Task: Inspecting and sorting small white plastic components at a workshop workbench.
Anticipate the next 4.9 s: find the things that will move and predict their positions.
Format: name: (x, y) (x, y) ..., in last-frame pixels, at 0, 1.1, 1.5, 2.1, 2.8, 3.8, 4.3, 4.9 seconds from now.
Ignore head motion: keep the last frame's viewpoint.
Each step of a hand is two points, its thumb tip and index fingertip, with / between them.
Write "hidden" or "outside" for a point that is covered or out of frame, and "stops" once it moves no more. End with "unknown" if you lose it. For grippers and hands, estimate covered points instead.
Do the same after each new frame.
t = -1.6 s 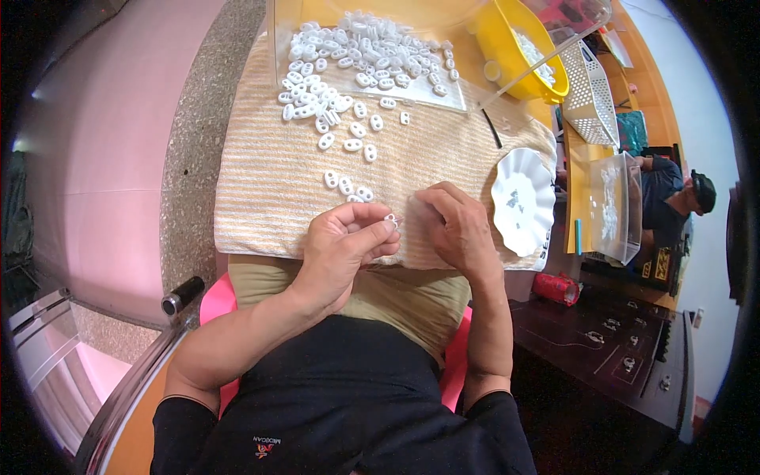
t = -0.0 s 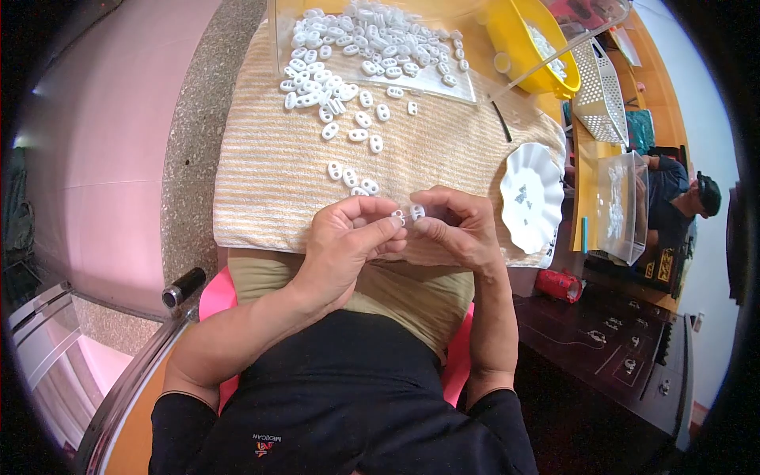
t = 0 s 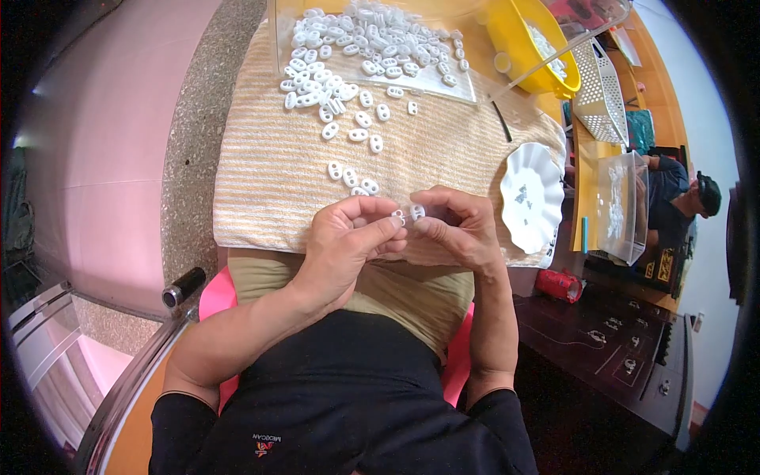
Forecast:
white oval two-hole plastic shell: (417, 213) (411, 216) (411, 218) (412, 219) (419, 222) (421, 244) (429, 238) hidden
left hand: (395, 220)/(395, 210) (396, 221)/(399, 211) (399, 221)/(401, 213) (400, 224)/(401, 214) (407, 225)/(411, 218) (418, 249)/(408, 245) (412, 242)/(408, 237) (409, 231)/(409, 230)
right hand: (420, 224)/(413, 203) (415, 226)/(408, 205) (414, 228)/(407, 206) (414, 233)/(408, 211) (422, 234)/(414, 214) (424, 265)/(417, 234) (422, 256)/(423, 236) (572, 100)/(565, 97)

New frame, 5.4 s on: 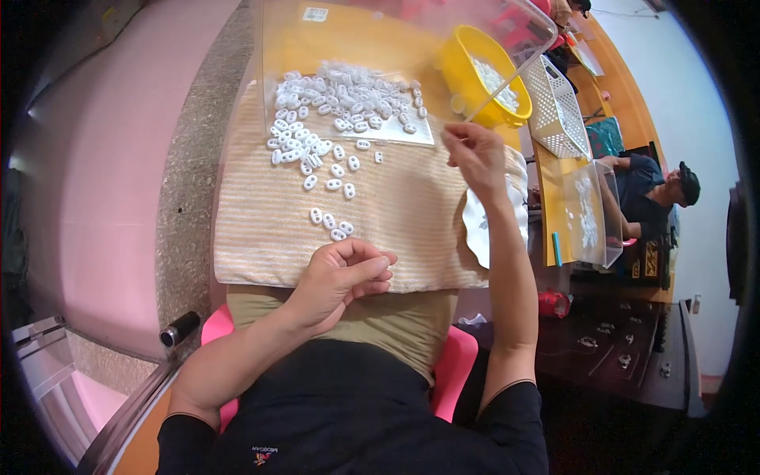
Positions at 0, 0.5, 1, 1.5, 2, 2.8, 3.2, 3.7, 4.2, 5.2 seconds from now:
small white plastic insert: hidden hidden hidden hidden (382, 251) (390, 264) (390, 266) (393, 270) (412, 290) (404, 289)
left hand: (380, 260)/(382, 259) (383, 262)/(384, 259) (383, 263)/(385, 260) (366, 242)/(367, 233) (376, 254)/(378, 249) (385, 268)/(386, 258) (386, 270)/(386, 259) (386, 271)/(390, 262) (406, 285)/(409, 282) (403, 282)/(404, 282)
right hand: (446, 135)/(445, 130) (408, 124)/(408, 114) (402, 114)/(401, 113) (397, 188)/(397, 190) (392, 254)/(390, 258) (499, 244)/(502, 234) (498, 241)/(495, 236) (498, 239)/(496, 234) (421, 289)/(417, 282) (414, 282)/(407, 278)

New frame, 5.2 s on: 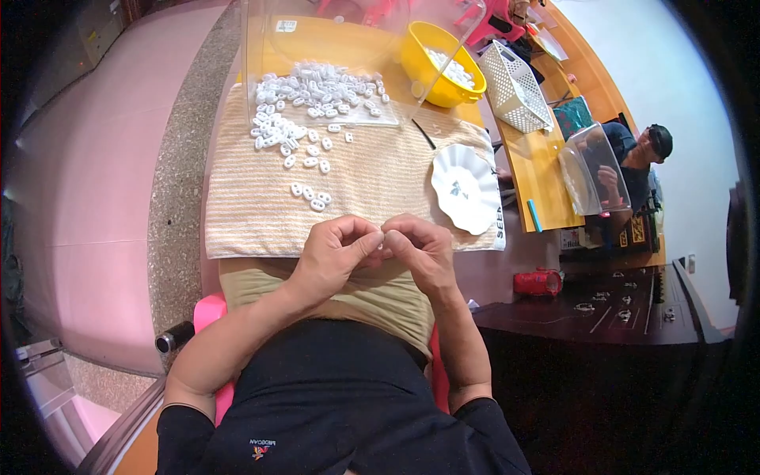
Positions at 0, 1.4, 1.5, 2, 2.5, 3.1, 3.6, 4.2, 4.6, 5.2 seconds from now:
small white plastic insert: (381, 243) (372, 231) (371, 232) hidden hidden (371, 232) (369, 228) (363, 227) stops
left hand: (379, 235)/(381, 238) (369, 225)/(371, 231) (369, 223)/(370, 231) (362, 218)/(364, 226) (364, 218)/(365, 224) (367, 224)/(371, 231) (363, 224)/(367, 225) (359, 226)/(363, 219) (360, 228)/(364, 221) (360, 234)/(364, 228)
right hand: (390, 236)/(384, 234) (378, 233)/(377, 231) (377, 233)/(377, 230) (413, 202)/(414, 200) (399, 201)/(397, 196) (376, 232)/(373, 224) (378, 228)/(375, 224) (375, 229)/(371, 228) (372, 231)/(369, 230) (371, 235)/(368, 237)

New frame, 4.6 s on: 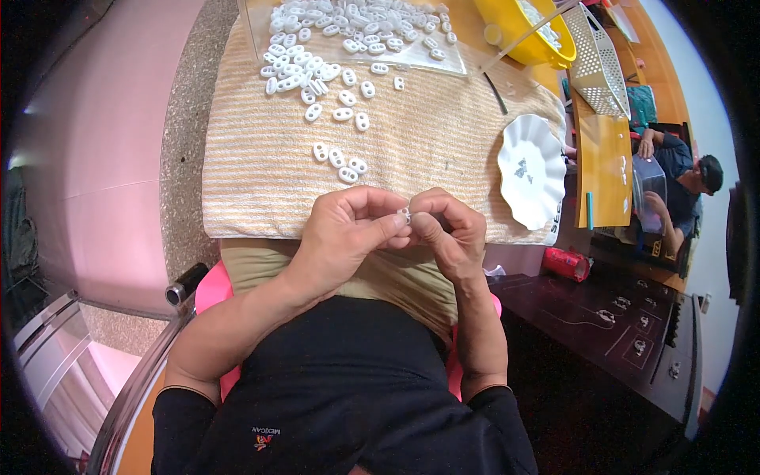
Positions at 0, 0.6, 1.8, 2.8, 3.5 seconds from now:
small white plastic insert: (405, 215) (404, 218) hidden (396, 196) (395, 194)
white oval two-hole plastic shell: (379, 68) (379, 68) (379, 68) (373, 70) (359, 76)
right hand: (416, 215)/(411, 213) (413, 220)/(409, 221) (405, 89)/(403, 78) (383, 81)/(387, 76) (377, 80)/(375, 73)

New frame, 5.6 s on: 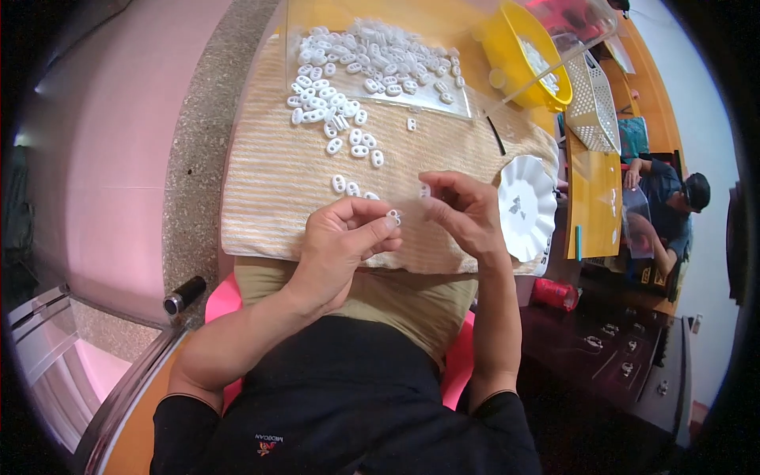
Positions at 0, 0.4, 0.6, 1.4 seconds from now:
white oval two-hole plastic shell: (424, 191) (417, 213) (412, 216) (410, 218)
right hand: (424, 201)/(422, 178) (417, 225)/(413, 201) (414, 228)/(410, 205) (413, 230)/(408, 206)

